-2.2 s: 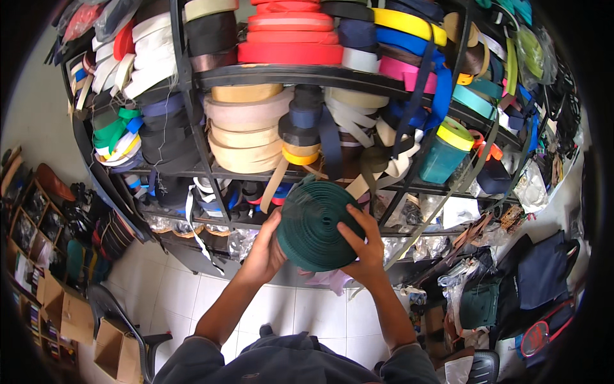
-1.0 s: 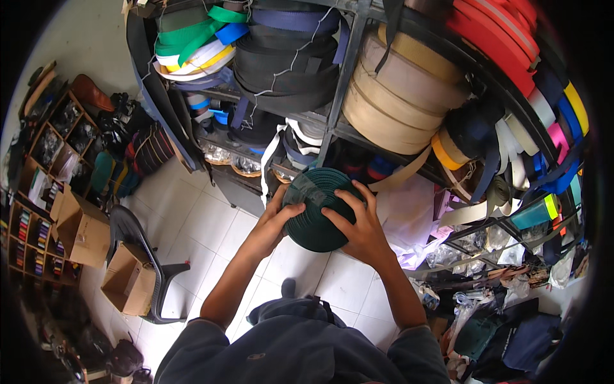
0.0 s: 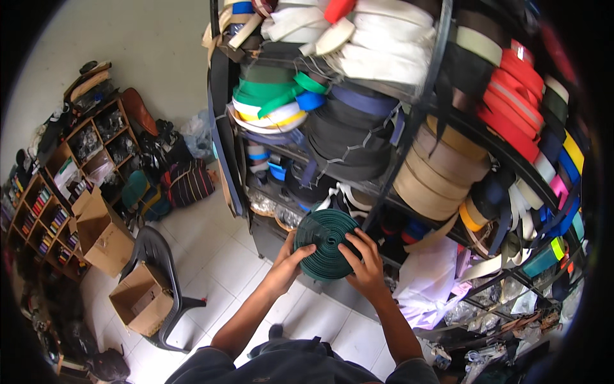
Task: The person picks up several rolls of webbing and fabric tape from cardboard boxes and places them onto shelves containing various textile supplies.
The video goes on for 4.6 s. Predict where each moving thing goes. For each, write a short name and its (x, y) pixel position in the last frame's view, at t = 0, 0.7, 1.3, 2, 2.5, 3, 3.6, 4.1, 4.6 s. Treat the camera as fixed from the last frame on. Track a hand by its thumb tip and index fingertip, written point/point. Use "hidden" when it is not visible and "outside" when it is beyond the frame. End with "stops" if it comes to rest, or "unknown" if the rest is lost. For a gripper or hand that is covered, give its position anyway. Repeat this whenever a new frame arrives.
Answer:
teal-green webbing roll: (327, 244) (279, 191) (328, 209) (427, 318) (456, 366) (491, 357) (542, 326) hidden hidden
left hand: (313, 245)/(309, 231) (254, 192)/(265, 182) (300, 204)/(314, 193) (410, 310)/(421, 293) (448, 356)/(455, 346) (489, 345)/(491, 339) (516, 310)/(516, 312) (525, 312)/(523, 310) (524, 317)/(524, 307)
right hand: (349, 265)/(340, 246) (306, 214)/(287, 188) (343, 245)/(335, 211) (418, 347)/(435, 326) outside/(461, 376) (472, 379)/(494, 365) (531, 342)/(545, 336) unknown

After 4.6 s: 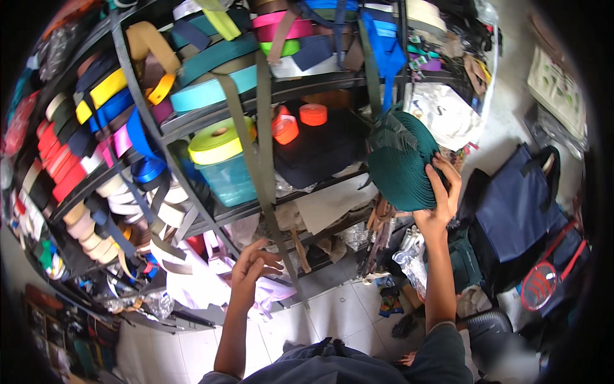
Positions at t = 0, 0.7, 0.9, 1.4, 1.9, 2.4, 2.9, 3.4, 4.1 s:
teal-green webbing roll: (404, 160) (296, 186) (247, 232) (240, 223) (209, 253) (167, 292) (158, 296) (143, 315) (157, 258)
left hand: (261, 259)/(265, 241) (210, 293)/(210, 277) (196, 306)/(196, 291) (178, 299)/(180, 286) (160, 314)/(155, 300) (146, 343)/(137, 336) (137, 340)/(136, 334) (131, 319)/(137, 313) (140, 279)/(149, 271)
right hand: (413, 188)/(426, 166) (314, 205)/(316, 187) (269, 242)/(262, 232) (274, 246)/(248, 226) (239, 267)/(211, 256) (193, 300)/(167, 294) (184, 307)/(157, 298) (165, 317)/(143, 311) (170, 248)/(176, 242)

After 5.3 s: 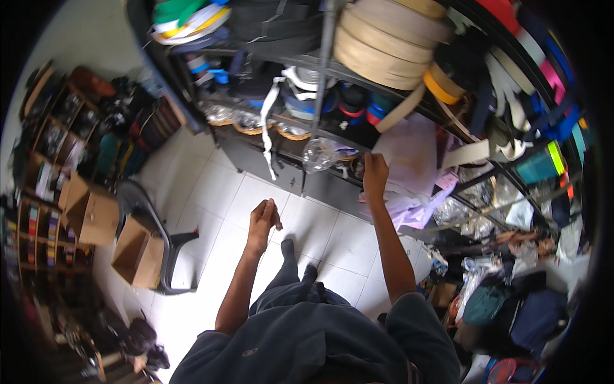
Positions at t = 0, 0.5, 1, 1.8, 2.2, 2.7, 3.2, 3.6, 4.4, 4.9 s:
left hand: (269, 201)/(275, 214) (183, 296)/(183, 293) (148, 354)/(149, 352) (99, 344)/(104, 344) (76, 319)/(80, 320) (57, 275)/(58, 274) (53, 230)/(55, 229) (69, 207)/(72, 206) (87, 200)/(92, 203) (76, 198)/(77, 196)
right hand: (366, 154)/(364, 158) (227, 256)/(221, 253) (143, 318)/(146, 320) (88, 306)/(91, 309) (74, 291)/(75, 291) (62, 253)/(62, 252) (59, 220)/(60, 219) (61, 207)/(63, 207) (64, 212)/(66, 212) (64, 213)/(65, 212)

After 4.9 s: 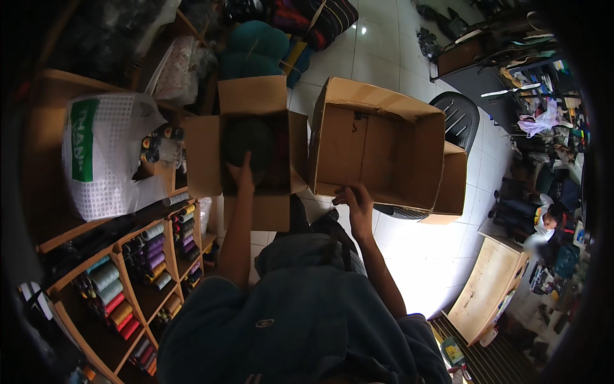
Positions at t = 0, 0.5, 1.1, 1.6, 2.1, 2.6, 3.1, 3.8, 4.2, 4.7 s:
dark olive webbing roll: (248, 143) (281, 170) (444, 258) (472, 277) (484, 292) (483, 313) (495, 312) (520, 261) (526, 245) (530, 246)
left hand: (248, 151)/(229, 151) (270, 185)/(240, 159) (443, 250)/(449, 215) (476, 271)/(483, 256) (490, 287)/(492, 280) (514, 273)/(509, 274) (521, 251)/(516, 254) (521, 257)/(519, 248) (530, 245)/(530, 237) (528, 245)/(529, 237)
right hand: (348, 190)/(342, 187) (369, 206)/(368, 193) (443, 262)/(458, 249) (459, 281)/(465, 276) (467, 293)/(468, 294) (470, 315)/(468, 311) (478, 312)/(479, 303) (512, 268)/(510, 261) (516, 259)/(512, 257) (529, 249)/(531, 241)

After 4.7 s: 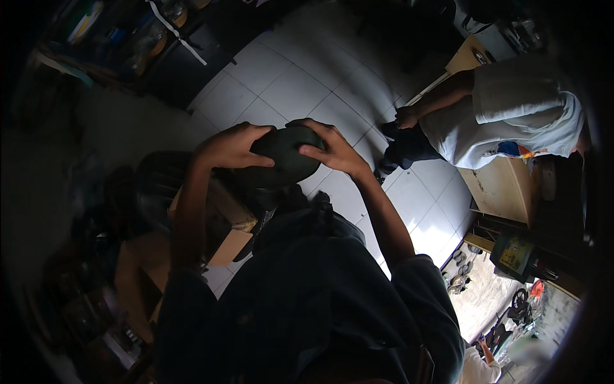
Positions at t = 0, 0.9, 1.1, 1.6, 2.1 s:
dark olive webbing roll: (278, 157) (224, 63) (209, 43) (208, 13) outside
left hand: (270, 165)/(270, 143) (205, 57)/(208, 51) (188, 43)/(191, 38) (190, 21)/(185, 19) outside
right hand: (300, 150)/(298, 125) (244, 50)/(248, 50) (233, 37)/(237, 36) (230, 6)/(234, 6) outside

